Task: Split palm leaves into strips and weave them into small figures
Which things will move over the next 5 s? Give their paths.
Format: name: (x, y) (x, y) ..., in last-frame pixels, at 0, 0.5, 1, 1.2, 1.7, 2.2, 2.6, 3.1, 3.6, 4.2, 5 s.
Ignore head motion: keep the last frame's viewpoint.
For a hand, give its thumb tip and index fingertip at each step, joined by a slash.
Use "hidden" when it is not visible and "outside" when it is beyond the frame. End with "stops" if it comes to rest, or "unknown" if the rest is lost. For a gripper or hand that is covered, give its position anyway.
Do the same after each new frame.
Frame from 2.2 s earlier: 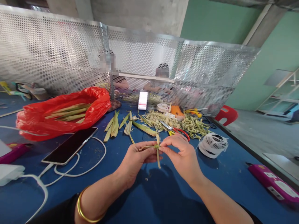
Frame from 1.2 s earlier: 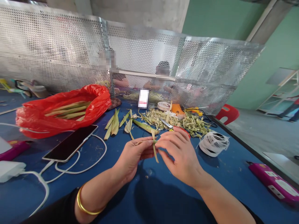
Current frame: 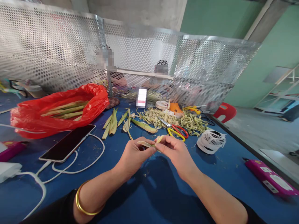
thin white thread: hidden hidden hidden hidden hidden hidden hidden (167, 148) (166, 147) (160, 143) (160, 146)
left hand: (159, 147)/(158, 148) (159, 148)/(160, 149) (159, 146)/(157, 147) (159, 148)/(156, 148) (158, 148)/(159, 150) (157, 146)/(158, 150) (158, 146)/(159, 150) (151, 140)/(152, 144) (154, 142)/(154, 145) (154, 141)/(155, 143) (158, 145)/(161, 147)
right hand: (157, 143)/(158, 146) (161, 142)/(161, 147) (159, 142)/(159, 147) (158, 143)/(158, 150) (160, 142)/(160, 146) (159, 142)/(158, 144) (158, 143)/(158, 146) (169, 143)/(171, 142) (168, 135)/(168, 138) (161, 145)/(162, 148) (161, 142)/(162, 145)

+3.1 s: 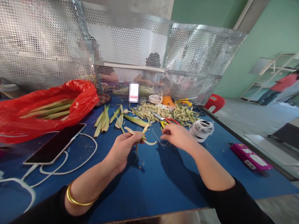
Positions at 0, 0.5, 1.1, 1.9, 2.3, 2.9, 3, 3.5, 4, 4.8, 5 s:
woven palm leaf figure: (142, 136) (144, 136) (143, 136) (147, 140) (143, 138) (148, 146) (148, 147) (150, 145) (144, 139) stops
thin white thread: (160, 141) (159, 140) (153, 137) (152, 140) (150, 138) hidden hidden hidden hidden (147, 139) hidden
left hand: (143, 134)/(144, 138) (145, 136)/(147, 139) (146, 134)/(148, 137) (150, 139)/(153, 140) (146, 135)/(147, 138) (151, 144)/(151, 145) (152, 146)/(152, 148) (153, 145)/(153, 146) (147, 141)/(147, 144) (145, 138)/(146, 138) (144, 138)/(145, 138)
right hand: (161, 136)/(163, 135) (161, 128)/(161, 131) (154, 139)/(156, 141) (153, 136)/(154, 138) (153, 140)/(152, 140) (151, 142)/(150, 143) (151, 143)/(149, 145) (152, 140)/(153, 143) (149, 145)/(148, 148) (149, 141)/(151, 146) (151, 144)/(150, 151)

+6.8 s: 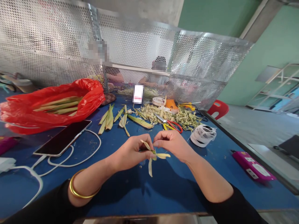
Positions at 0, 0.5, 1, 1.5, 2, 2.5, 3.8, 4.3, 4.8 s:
woven palm leaf figure: (154, 154) (145, 137) (152, 151) (146, 145) (146, 138) (150, 155) (146, 160) (143, 165) (142, 163)
thin white thread: (154, 147) (148, 140) (153, 147) (151, 144) (149, 141) hidden hidden hidden hidden
left hand: (155, 155)/(151, 151) (145, 136)/(142, 137) (153, 150)/(150, 148) (147, 143)/(145, 144) (148, 137)/(144, 137) (152, 156)/(150, 155) (140, 157)/(146, 160) (138, 157)/(140, 161) (138, 153)/(134, 157)
right hand: (153, 144)/(154, 146) (153, 141)/(151, 145) (153, 143)/(154, 147) (155, 142)/(151, 146) (151, 142)/(151, 146) (154, 145)/(152, 150) (151, 151)/(148, 156) (150, 157)/(146, 161) (149, 158)/(146, 162)

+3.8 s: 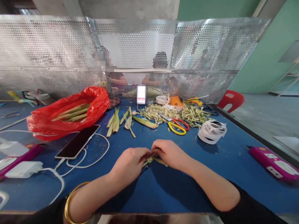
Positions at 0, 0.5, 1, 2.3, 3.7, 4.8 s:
left hand: (145, 157)/(152, 160) (143, 156)/(145, 161) (143, 153)/(139, 157) (150, 157)/(150, 159) (151, 152)/(148, 154) (146, 153)/(150, 154)
right hand: (156, 150)/(154, 155) (155, 156)/(151, 161) (154, 157)/(151, 162) (149, 154)/(151, 160) (153, 155)/(153, 156) (153, 153)/(147, 148)

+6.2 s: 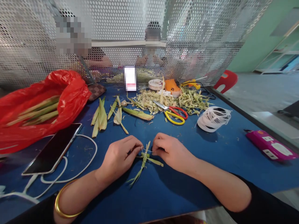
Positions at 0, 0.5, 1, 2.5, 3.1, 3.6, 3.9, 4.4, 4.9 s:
woven palm leaf figure: (145, 159) (143, 156) (143, 161) (144, 165) (143, 165) (143, 166) (143, 169) (144, 171) (145, 167)
thin white thread: (147, 151) (143, 149) (143, 151) (143, 155) (143, 155) (142, 155) (142, 157) (144, 154) (145, 152)
left hand: (140, 146)/(142, 151) (134, 142)/(134, 147) (139, 143)/(142, 146) (143, 154)/(142, 151) (142, 151)/(141, 152) (143, 155)/(143, 159) (146, 156)/(143, 163) (148, 159)/(146, 163) (148, 152)/(146, 159)
right hand: (159, 151)/(157, 156) (154, 154)/(156, 159) (149, 156)/(152, 160) (145, 154)/(147, 158) (145, 153)/(150, 156) (145, 156)/(144, 160) (144, 155)/(143, 158) (144, 152)/(147, 155) (148, 152)/(144, 149)

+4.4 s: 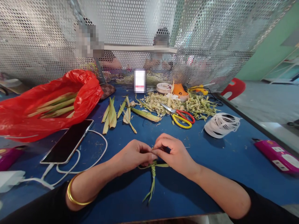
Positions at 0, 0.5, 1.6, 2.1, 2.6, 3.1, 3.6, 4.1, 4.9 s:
woven palm leaf figure: (153, 169) (154, 165) (153, 159) (152, 157) (153, 157) (153, 153) (153, 154) (151, 153) (150, 154)
thin white thread: (153, 153) (155, 151) hidden hidden hidden (154, 145) (154, 147) (155, 145) (153, 147)
left hand: (157, 157)/(155, 162) (157, 151)/(155, 158) (150, 152)/(152, 155) (146, 147)/(149, 150) (151, 145)/(149, 148) (150, 143)/(150, 147) (151, 144)/(151, 148) (147, 141)/(147, 144) (150, 138)/(150, 142)
right hand: (154, 151)/(156, 154) (157, 151)/(153, 148) (158, 150)/(150, 141) (156, 149)/(150, 143) (157, 146)/(151, 141) (158, 145)/(158, 147) (156, 146)/(154, 146) (162, 145)/(165, 150) (156, 144)/(160, 150)

